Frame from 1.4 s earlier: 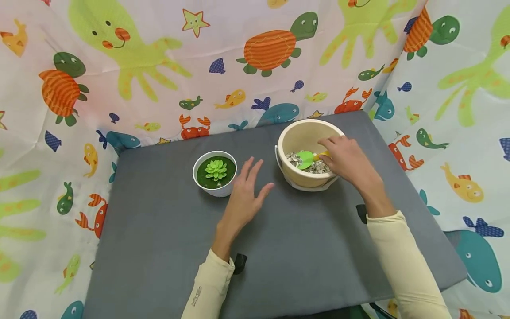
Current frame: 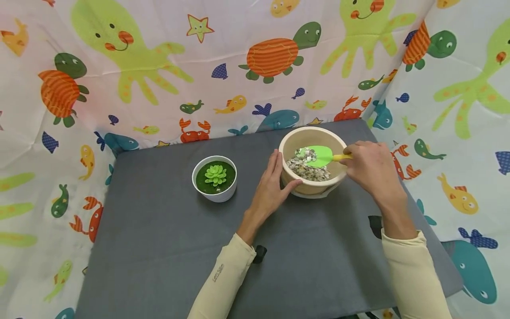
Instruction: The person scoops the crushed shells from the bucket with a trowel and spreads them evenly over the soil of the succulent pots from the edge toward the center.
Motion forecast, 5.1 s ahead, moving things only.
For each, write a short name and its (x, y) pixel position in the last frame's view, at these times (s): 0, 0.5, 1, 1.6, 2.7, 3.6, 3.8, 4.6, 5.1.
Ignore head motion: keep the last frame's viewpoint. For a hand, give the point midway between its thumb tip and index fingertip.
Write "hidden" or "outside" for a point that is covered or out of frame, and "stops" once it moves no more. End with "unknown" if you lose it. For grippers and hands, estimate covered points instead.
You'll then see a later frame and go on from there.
green trowel with yellow handle: (331, 157) (308, 155) (254, 164) (223, 163) (278, 141) (324, 155) (320, 156) (317, 162) (322, 158)
left hand: (290, 166) (242, 169) (206, 175) (206, 179) (205, 191) (296, 167) stops
right hand: (341, 159) (320, 156) (266, 161) (230, 164) (291, 141) (332, 152) (328, 154) (325, 161) (333, 157)

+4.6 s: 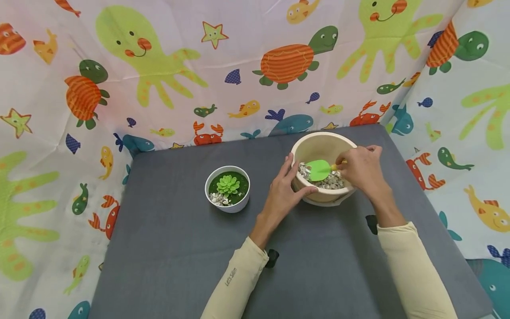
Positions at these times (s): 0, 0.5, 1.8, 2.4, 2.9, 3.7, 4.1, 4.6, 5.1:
green trowel with yellow handle: (331, 168) (335, 164) (300, 160) (241, 174) (227, 172) (279, 155) (349, 152) (332, 163) (329, 170)
left hand: (308, 175) (308, 175) (252, 178) (217, 189) (218, 191) (223, 199) (246, 187) (304, 172) (306, 173)
right hand: (338, 167) (348, 164) (314, 158) (249, 169) (236, 168) (293, 153) (357, 151) (340, 160) (336, 165)

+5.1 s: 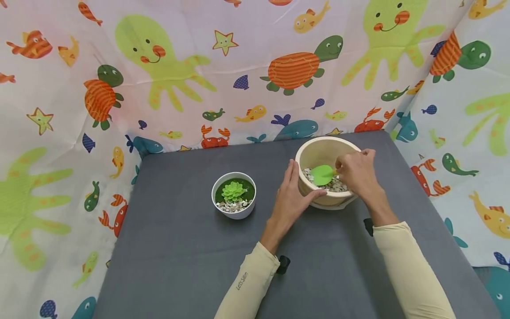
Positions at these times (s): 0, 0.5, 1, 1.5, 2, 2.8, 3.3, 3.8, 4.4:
green trowel with yellow handle: (333, 173) (335, 169) (342, 167) (349, 162) (324, 165) (263, 176) (245, 183) (239, 183) (252, 171)
left hand: (311, 175) (311, 175) (311, 175) (308, 175) (280, 175) (231, 189) (228, 194) (227, 197) (228, 205)
right hand: (340, 168) (348, 168) (356, 164) (361, 160) (339, 162) (274, 170) (252, 178) (248, 176) (264, 167)

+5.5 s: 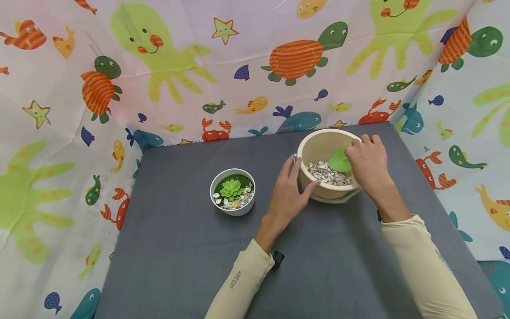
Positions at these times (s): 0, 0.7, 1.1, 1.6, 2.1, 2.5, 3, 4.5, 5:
green trowel with yellow handle: (347, 157) (336, 165) (337, 166) (344, 163) (349, 161) (345, 159) (314, 165) (239, 182) (258, 164)
left hand: (309, 171) (315, 172) (314, 172) (314, 172) (313, 171) (297, 172) (268, 175) (226, 193) (228, 199)
right hand: (355, 155) (341, 162) (347, 163) (356, 159) (362, 157) (360, 155) (331, 161) (249, 177) (271, 163)

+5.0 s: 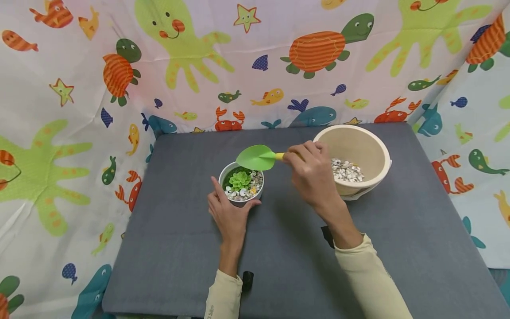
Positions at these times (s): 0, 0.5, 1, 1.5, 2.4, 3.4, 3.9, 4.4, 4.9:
green trowel with yellow handle: (274, 156) (371, 137) (369, 151) (358, 160) (354, 163) (367, 159) (354, 156) (317, 157) (279, 167)
left hand: (240, 190) (267, 183) (324, 162) (329, 167) (328, 167) (327, 167) (307, 164) (276, 167) (238, 174)
right hand: (287, 156) (381, 141) (378, 149) (365, 158) (366, 159) (385, 155) (374, 152) (336, 152) (292, 160)

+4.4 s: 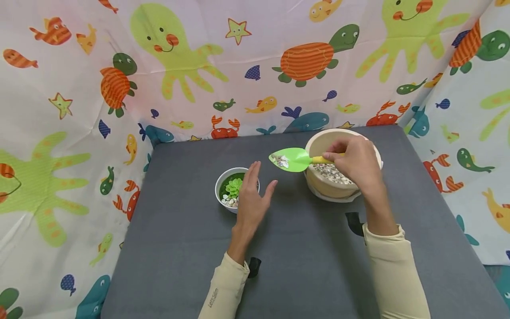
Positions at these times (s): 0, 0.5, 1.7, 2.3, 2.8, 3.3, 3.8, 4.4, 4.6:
green trowel with yellow handle: (309, 160) (273, 171) (246, 174) (298, 152) (361, 152) (351, 159) (342, 164) stops
left hand: (270, 171) (234, 179) (230, 190) (229, 191) (277, 177) (319, 168) (321, 170) stops
right hand: (327, 155) (286, 165) (252, 172) (312, 152) (371, 152) (358, 154) (350, 162) (350, 166) (353, 166)

